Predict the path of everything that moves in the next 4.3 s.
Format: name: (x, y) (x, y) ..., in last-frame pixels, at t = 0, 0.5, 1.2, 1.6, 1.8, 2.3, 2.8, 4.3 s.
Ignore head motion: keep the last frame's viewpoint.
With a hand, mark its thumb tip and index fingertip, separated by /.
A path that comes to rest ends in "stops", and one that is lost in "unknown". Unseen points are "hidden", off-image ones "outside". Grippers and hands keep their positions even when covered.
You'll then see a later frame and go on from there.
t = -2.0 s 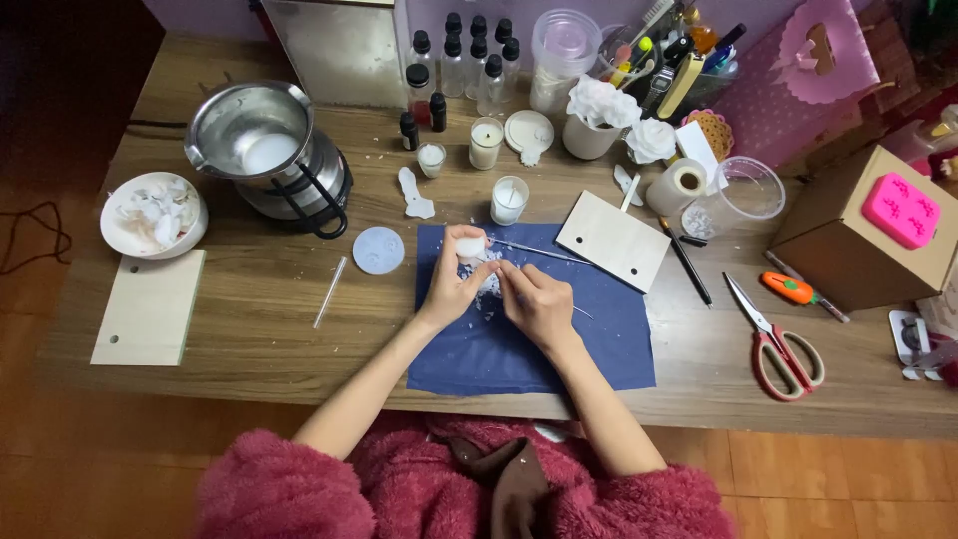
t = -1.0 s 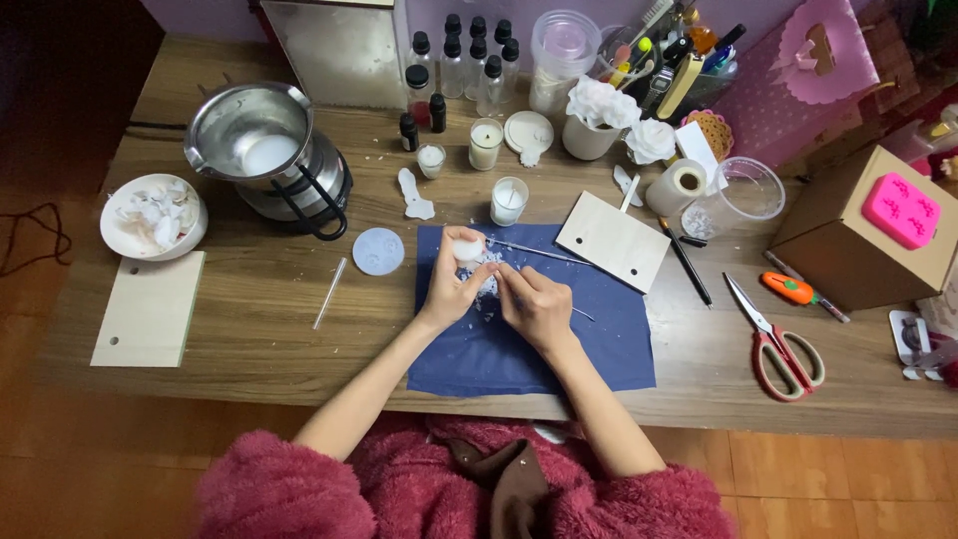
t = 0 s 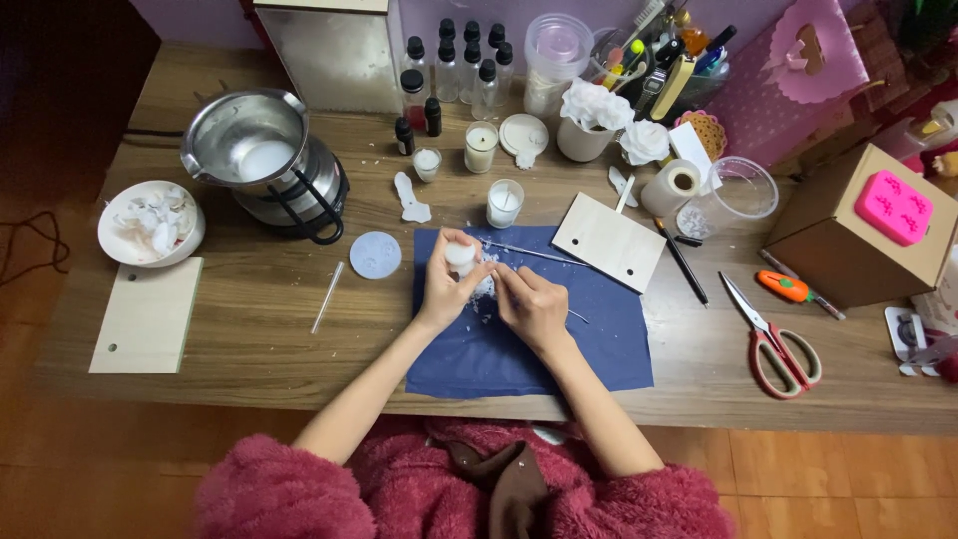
left hand: (495, 263)/(469, 246) (493, 267)/(472, 245) (496, 266)/(472, 253) (499, 266)/(474, 258) (496, 264)/(475, 249) (445, 236)/(464, 221) (493, 266)/(476, 236) (493, 264)/(473, 255)

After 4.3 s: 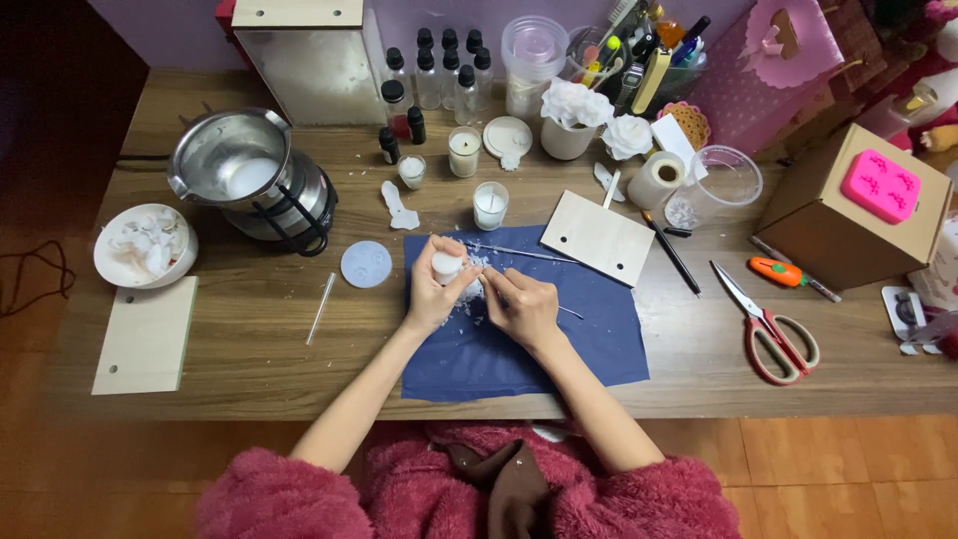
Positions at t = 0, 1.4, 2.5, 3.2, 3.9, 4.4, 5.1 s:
small white wax figure: (448, 265) (457, 250) (451, 256) (449, 259) (451, 256) (471, 261) (458, 247)
left hand: (480, 265)/(459, 258) (480, 269)/(460, 221) (478, 264)/(456, 237) (480, 265)/(458, 242) (475, 269)/(457, 237) (465, 267)/(479, 244) (454, 245)/(461, 225)

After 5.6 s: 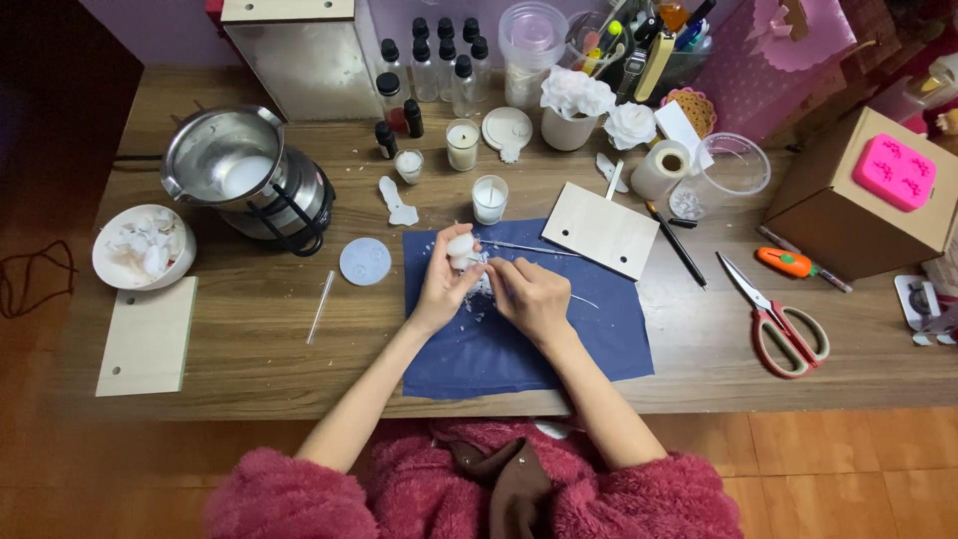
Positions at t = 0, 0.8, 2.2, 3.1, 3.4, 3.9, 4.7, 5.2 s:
left hand: (482, 265)/(467, 227) (478, 261)/(467, 241) (485, 264)/(467, 232) (475, 259)/(466, 235) (449, 244)/(463, 235) (483, 265)/(470, 233) (475, 262)/(467, 238) (472, 258)/(465, 237)

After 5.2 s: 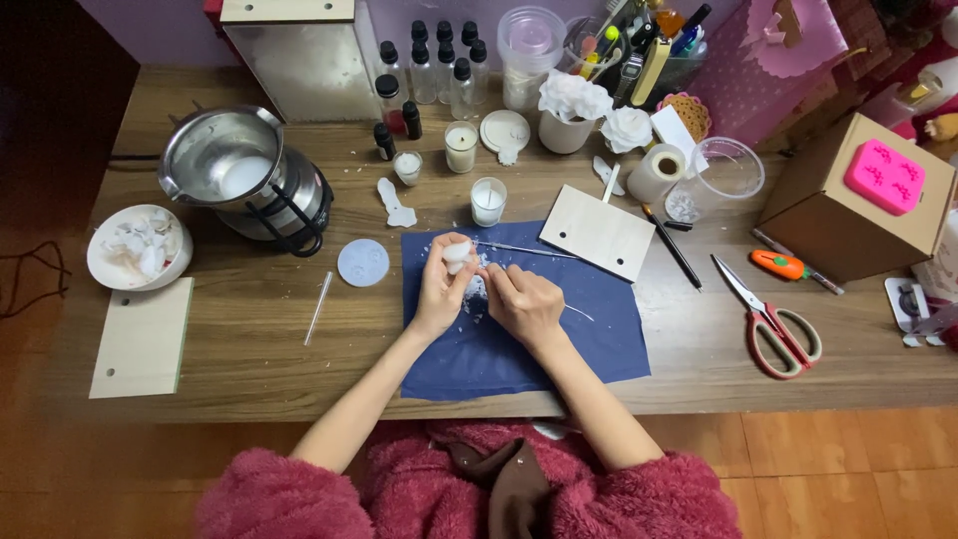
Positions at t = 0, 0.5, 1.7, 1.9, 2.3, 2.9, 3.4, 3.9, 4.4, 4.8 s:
small white wax figure: (457, 256) (454, 257) (449, 261) (448, 261) (449, 261) (474, 258) (474, 266) (462, 258) (452, 253) (460, 256)
left hand: (471, 260)/(464, 239) (472, 260)/(463, 241) (474, 261)/(459, 244) (474, 261)/(460, 247) (475, 260)/(460, 247) (466, 257)/(483, 244) (466, 252)/(483, 247) (444, 243)/(467, 240) (431, 242)/(454, 234) (478, 266)/(467, 239)

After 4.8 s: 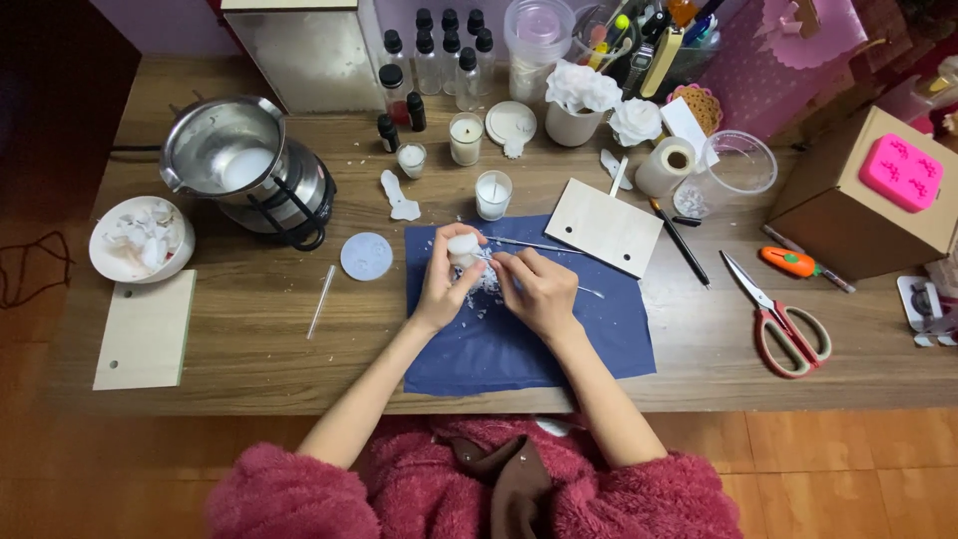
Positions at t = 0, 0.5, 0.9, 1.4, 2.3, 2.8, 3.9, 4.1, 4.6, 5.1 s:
left hand: (483, 260)/(471, 232) (485, 261)/(473, 236) (484, 264)/(474, 243) (481, 267)/(474, 250) (463, 257)/(477, 244) (459, 263)/(473, 248) (465, 252)/(462, 229) (473, 253)/(460, 229) (480, 259)/(460, 233) (473, 252)/(464, 223)

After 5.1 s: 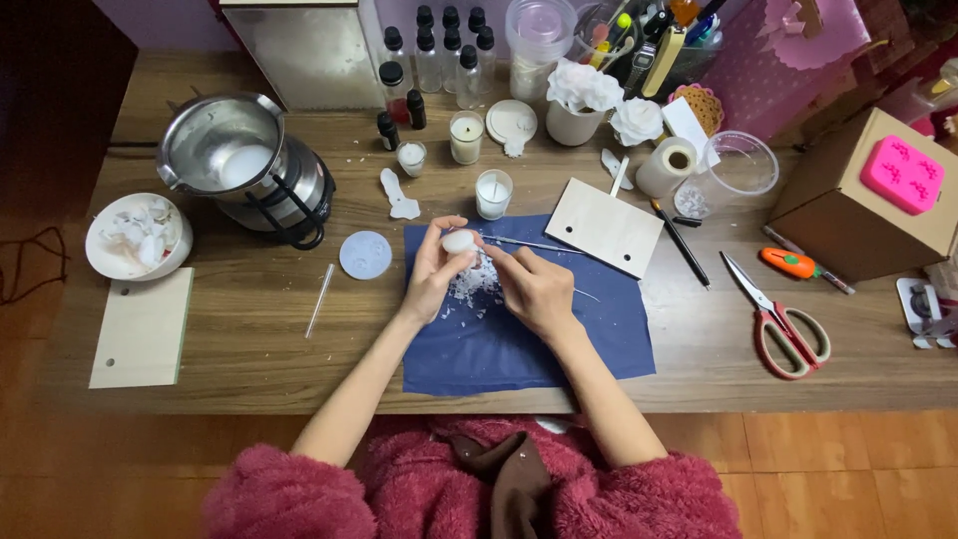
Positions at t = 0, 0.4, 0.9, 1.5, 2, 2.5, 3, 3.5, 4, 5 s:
left hand: (473, 252)/(464, 223) (482, 267)/(469, 223) (488, 265)/(473, 241) (488, 267)/(470, 247) (489, 267)/(468, 249) (488, 266)/(469, 250) (487, 265)/(468, 251) (487, 264)/(467, 253) (480, 256)/(462, 232) (482, 261)/(462, 224)
right hand: (503, 259)/(487, 253) (495, 266)/(490, 263) (502, 265)/(493, 269) (505, 267)/(499, 277) (508, 268)/(501, 280) (509, 269)/(504, 282) (510, 273)/(500, 278) (510, 272)/(500, 275) (510, 262)/(505, 267) (495, 270)/(497, 267)

